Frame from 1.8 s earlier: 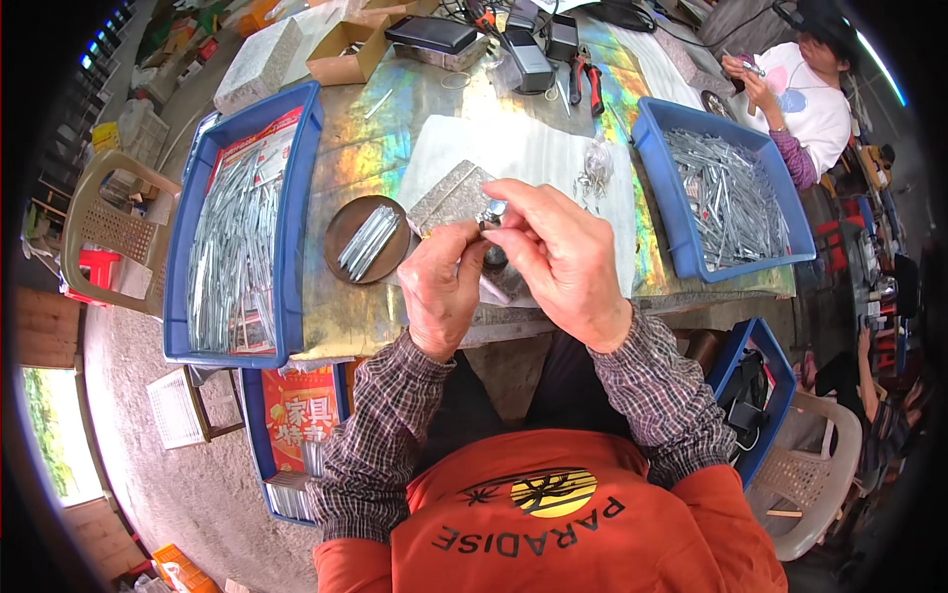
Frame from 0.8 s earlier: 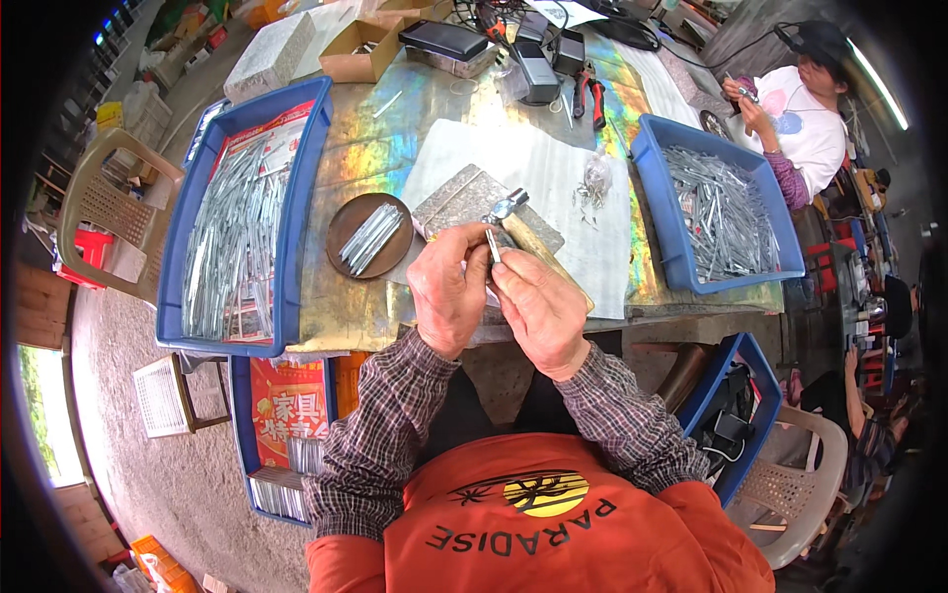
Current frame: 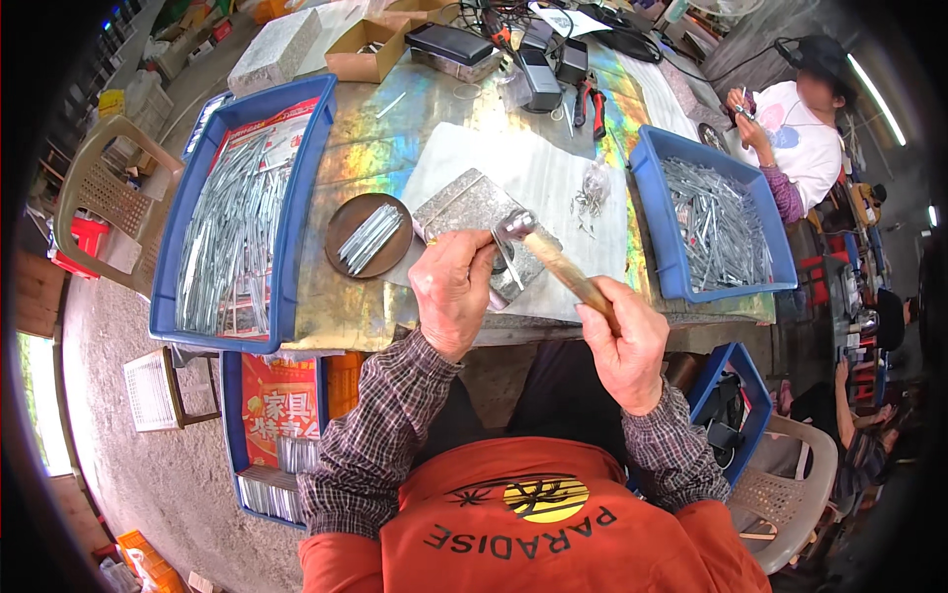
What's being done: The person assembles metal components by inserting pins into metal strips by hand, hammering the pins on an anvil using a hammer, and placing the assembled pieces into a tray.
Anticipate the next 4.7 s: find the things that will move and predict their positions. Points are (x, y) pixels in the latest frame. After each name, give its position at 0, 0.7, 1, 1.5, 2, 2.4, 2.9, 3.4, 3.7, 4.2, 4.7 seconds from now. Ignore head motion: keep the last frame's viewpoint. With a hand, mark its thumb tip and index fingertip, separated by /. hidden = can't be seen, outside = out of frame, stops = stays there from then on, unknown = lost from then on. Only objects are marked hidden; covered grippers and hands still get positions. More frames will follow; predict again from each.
ball-peen hammer with wooden handle: (560, 268) (575, 268) (566, 264) (553, 252) (529, 247) (539, 255) stops
thin metal strip: (507, 261) (506, 260) (506, 260) (451, 251) (445, 278) (499, 302) (496, 318) (380, 243) (383, 237) hidden hidden
right hand: (586, 307)/(594, 281) (603, 316)/(614, 286) (585, 314)/(589, 295) (575, 285)/(582, 259) (554, 288)/(560, 252) (493, 343)/(493, 317) (507, 315)/(502, 320) (504, 334)/(501, 315) (506, 334)/(501, 319) (510, 333)/(503, 323) (502, 338)/(497, 326)

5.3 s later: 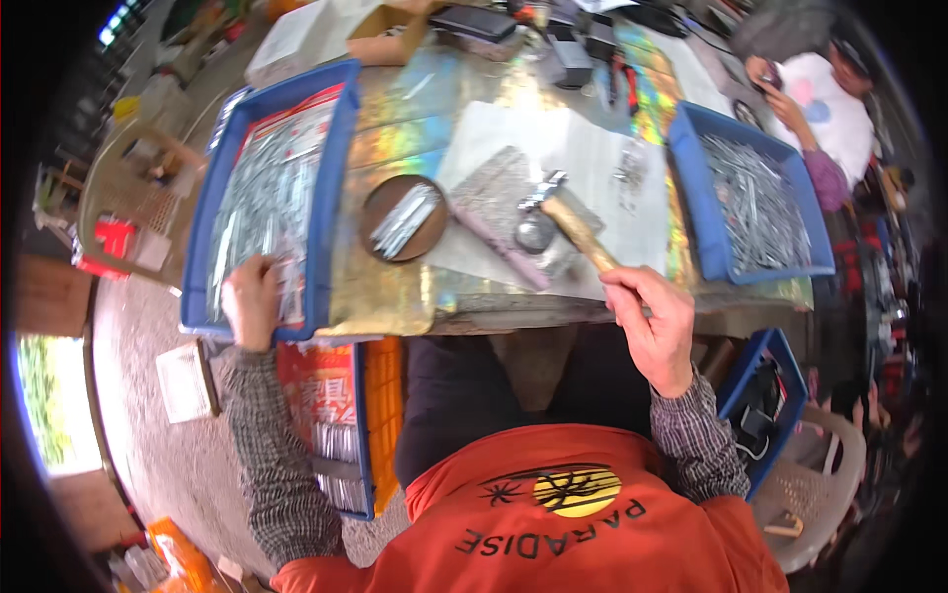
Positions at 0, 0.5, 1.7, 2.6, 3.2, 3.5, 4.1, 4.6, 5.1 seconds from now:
thin metal strip: (271, 245) (317, 220) (492, 195) (509, 247) (509, 253) (510, 256) stops
left hand: (273, 268)/(271, 263) (336, 237)/(335, 228) (504, 213)/(500, 205) (523, 257)/(521, 255) (526, 265)/(522, 262) (528, 269)/(519, 265) (524, 272)/(514, 269) (528, 270)/(518, 266) (518, 270)/(512, 266)
right hand: (613, 289)/(611, 279) (651, 236)/(652, 228) (652, 235)/(655, 229) (566, 294)/(562, 276) (562, 298)/(564, 286) (565, 296)/(569, 291) (568, 287)/(570, 283) (566, 291)/(568, 289) (553, 300)/(555, 296)

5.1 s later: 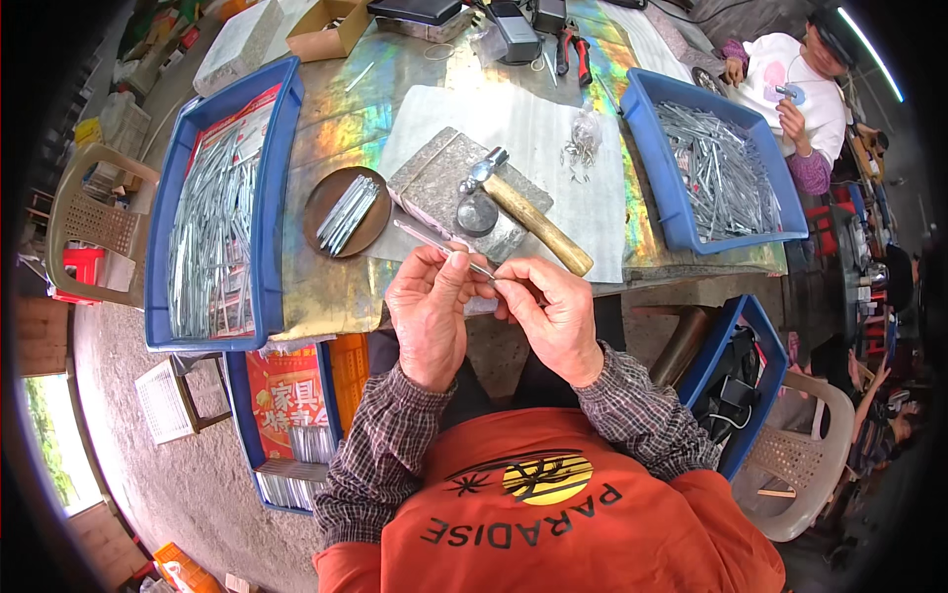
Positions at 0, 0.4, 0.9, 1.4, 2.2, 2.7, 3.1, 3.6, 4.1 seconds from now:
ball-peen hammer with wooden handle: (529, 216) (529, 216) (529, 216) (529, 216) (529, 216) (529, 216) (529, 216) (523, 207) (571, 223)
thin metal strip: (444, 249) (443, 257) (427, 219) (435, 190) (478, 177) (475, 211) (479, 219) (490, 227) (494, 223)
left hand: (458, 257)/(452, 253) (459, 265)/(458, 255) (445, 230)/(445, 221) (454, 198)/(451, 193) (467, 218)/(466, 198) (470, 221)/(471, 199) (466, 216)/(464, 197) (469, 213)/(465, 200) (474, 213)/(468, 205)
right hand: (498, 285)/(500, 281) (498, 283)/(502, 279) (507, 266)/(510, 261) (516, 270)/(519, 263) (487, 212)/(490, 177) (480, 232)/(484, 222) (489, 258)/(490, 243) (556, 249)/(554, 210) (599, 275)/(614, 242)

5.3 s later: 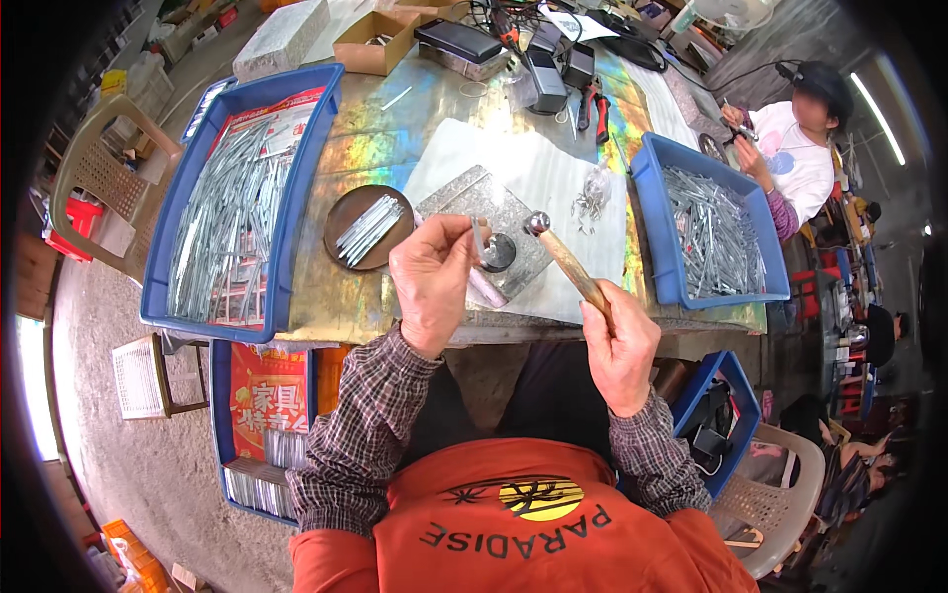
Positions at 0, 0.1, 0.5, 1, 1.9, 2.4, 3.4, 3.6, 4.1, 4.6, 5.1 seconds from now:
ball-peen hammer with wooden handle: (569, 265) (561, 265) (539, 254) (544, 261) stops
thin metal strip: (478, 242) (460, 242) (438, 254) (503, 295) (379, 235) (373, 236) hidden hidden hidden hidden hidden
thin metal strip: hidden hidden hidden hidden hidden hidden hidden (231, 240) (221, 245) (208, 244) (353, 215)
left hand: (477, 228)/(478, 227) (468, 229)/(471, 227) (451, 244)/(451, 241) (495, 308)/(497, 285) (355, 246)/(356, 237) (347, 254)/(352, 239) (241, 290)/(239, 285) (240, 284)/(233, 281) (223, 264)/(219, 256) (216, 264)/(213, 257) (379, 231)/(385, 225)
right hand: (587, 305)/(595, 282) (581, 300)/(591, 277) (559, 296)/(566, 263) (497, 335)/(495, 307) (503, 327)/(496, 306) (505, 339)/(497, 328) (508, 339)/(506, 328) (556, 312)/(555, 303) (602, 242)/(600, 235) (594, 231)/(594, 230) (607, 237)/(610, 231)

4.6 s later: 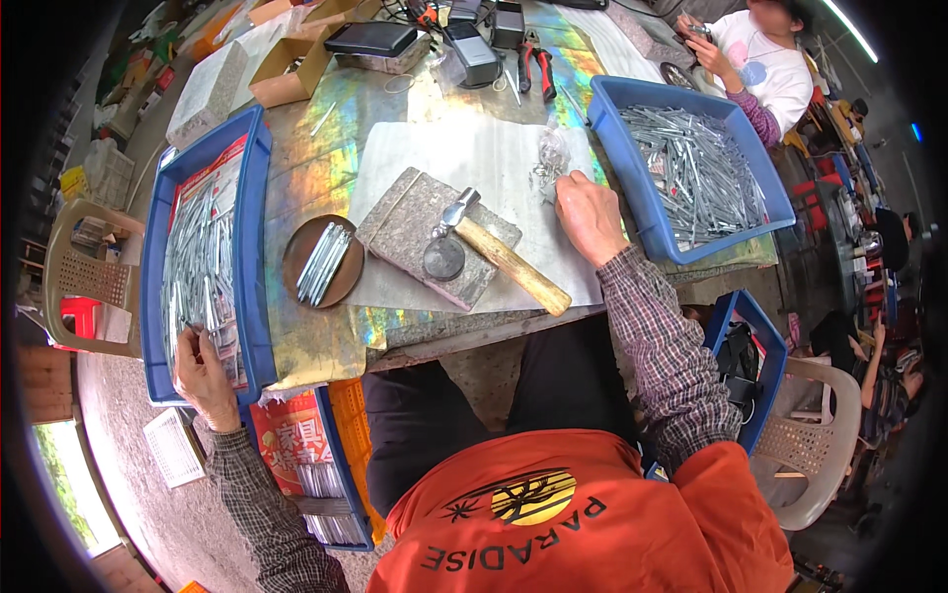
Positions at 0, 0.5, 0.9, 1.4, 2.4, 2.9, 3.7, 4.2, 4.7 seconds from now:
thin metal strip: (188, 317) (297, 260) (391, 222) (396, 256) (416, 288) (417, 290) (417, 298) (418, 293) (392, 252)
left hand: (200, 333)/(197, 327) (326, 267)/(330, 260) (404, 238)/(399, 225) (419, 265)/(420, 252) (432, 297)/(435, 280) (439, 301)/(439, 286) (435, 306)/(434, 293) (438, 302)/(438, 287) (409, 257)/(411, 245)
right hand: (567, 196)/(567, 195) (580, 201)/(582, 194) (583, 234)/(582, 226) (519, 293)/(502, 284) (482, 317)/(479, 306) (482, 316)/(479, 313) (481, 321)/(483, 314) (482, 308)/(483, 308) (489, 302)/(493, 298)

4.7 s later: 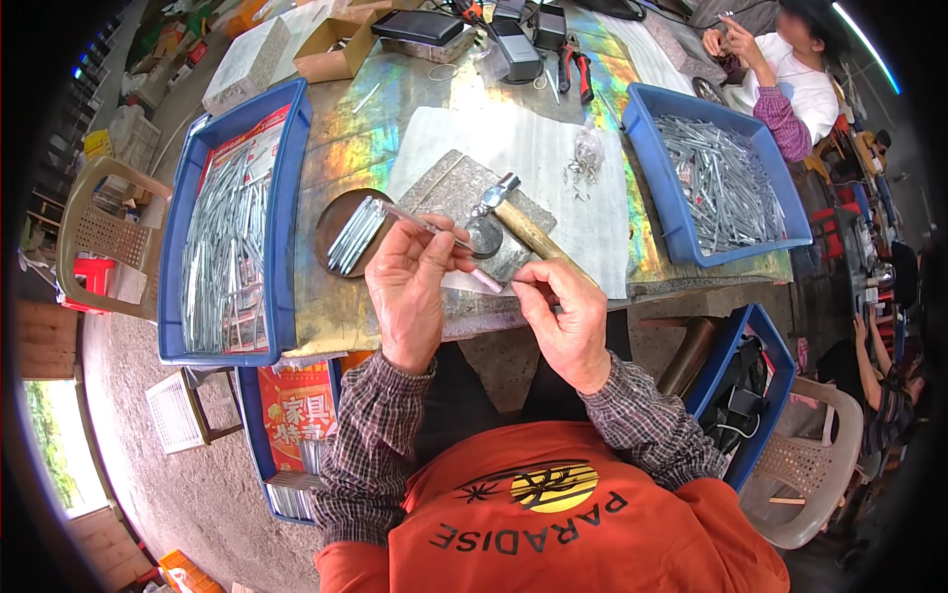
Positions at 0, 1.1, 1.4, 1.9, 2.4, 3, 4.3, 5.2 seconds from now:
ball-peen hammer with wooden handle: (535, 237) (535, 237) (535, 237) (535, 237) (535, 237) (566, 233) (539, 256) (550, 227)
thin metal strip: (428, 227) (480, 214) (478, 220) (480, 237) (488, 249) (495, 245) (498, 259) (427, 232)
left hand: (445, 233)/(448, 222) (472, 231)/(471, 220) (469, 239)/(470, 220) (473, 241)/(479, 224) (467, 235)/(468, 217) (477, 235)/(469, 225) (475, 233)/(472, 225) (436, 216)/(443, 215)
right hand: (518, 284)/(523, 280) (521, 255)/(524, 242) (469, 231)/(469, 209) (481, 260)/(483, 250) (500, 282)/(502, 253) (593, 276)/(599, 252) (575, 287)/(579, 266) (578, 260)/(586, 239)

